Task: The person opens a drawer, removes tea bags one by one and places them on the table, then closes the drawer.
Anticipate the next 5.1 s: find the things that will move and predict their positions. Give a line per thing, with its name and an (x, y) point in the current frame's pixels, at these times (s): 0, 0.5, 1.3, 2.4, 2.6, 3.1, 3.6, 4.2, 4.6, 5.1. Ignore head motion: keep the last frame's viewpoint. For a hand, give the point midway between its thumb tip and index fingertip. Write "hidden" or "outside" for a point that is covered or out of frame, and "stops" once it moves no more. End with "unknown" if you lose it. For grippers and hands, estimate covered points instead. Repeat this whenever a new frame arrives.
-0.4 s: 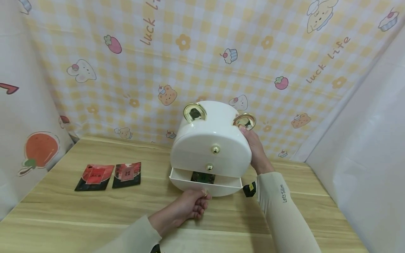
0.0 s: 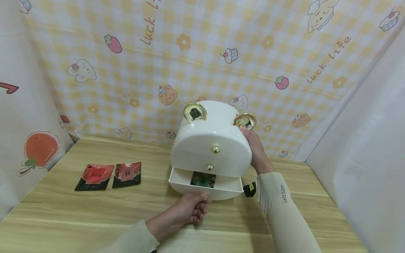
white drawer with gold knob: (206, 188) (206, 192) (205, 199) (205, 204) stops
green and black tea bag: (203, 181) (203, 181) (203, 181) (203, 181) (203, 181) (203, 181) (203, 181) (203, 198) stops
left hand: (207, 201) (207, 208) (207, 218) (210, 231) (212, 233) (209, 201) (197, 200) (196, 198) stops

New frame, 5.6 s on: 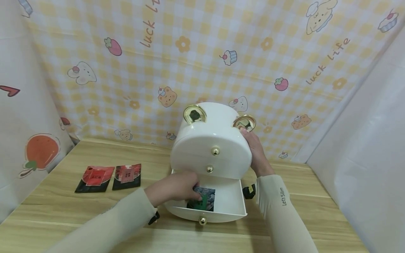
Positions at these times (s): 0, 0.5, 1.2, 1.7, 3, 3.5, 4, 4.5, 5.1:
green and black tea bag: (202, 199) (200, 197) (181, 180) (141, 171) hidden hidden (79, 178) stops
left hand: (194, 200) (192, 197) (168, 176) (128, 166) unknown

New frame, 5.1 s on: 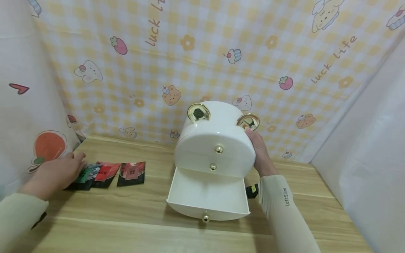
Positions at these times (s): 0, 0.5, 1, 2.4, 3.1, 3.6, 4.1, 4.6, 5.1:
white drawer with gold knob: (208, 203) (208, 203) (208, 203) (208, 203) (209, 202) (209, 201) (209, 198) (209, 194) (209, 190)
left hand: (78, 165) (110, 177) (148, 222) (209, 222) (211, 221) (211, 219) (211, 214) (210, 209) (210, 203)

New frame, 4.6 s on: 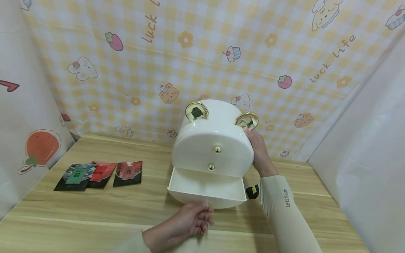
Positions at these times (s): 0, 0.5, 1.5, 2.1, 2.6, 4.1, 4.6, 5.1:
white drawer with gold knob: (207, 194) (207, 191) (207, 186) (207, 185) (207, 185) (208, 180) stops
left hand: (208, 210) (209, 204) (208, 199) (209, 197) (209, 197) (209, 189) (209, 187) (209, 186)

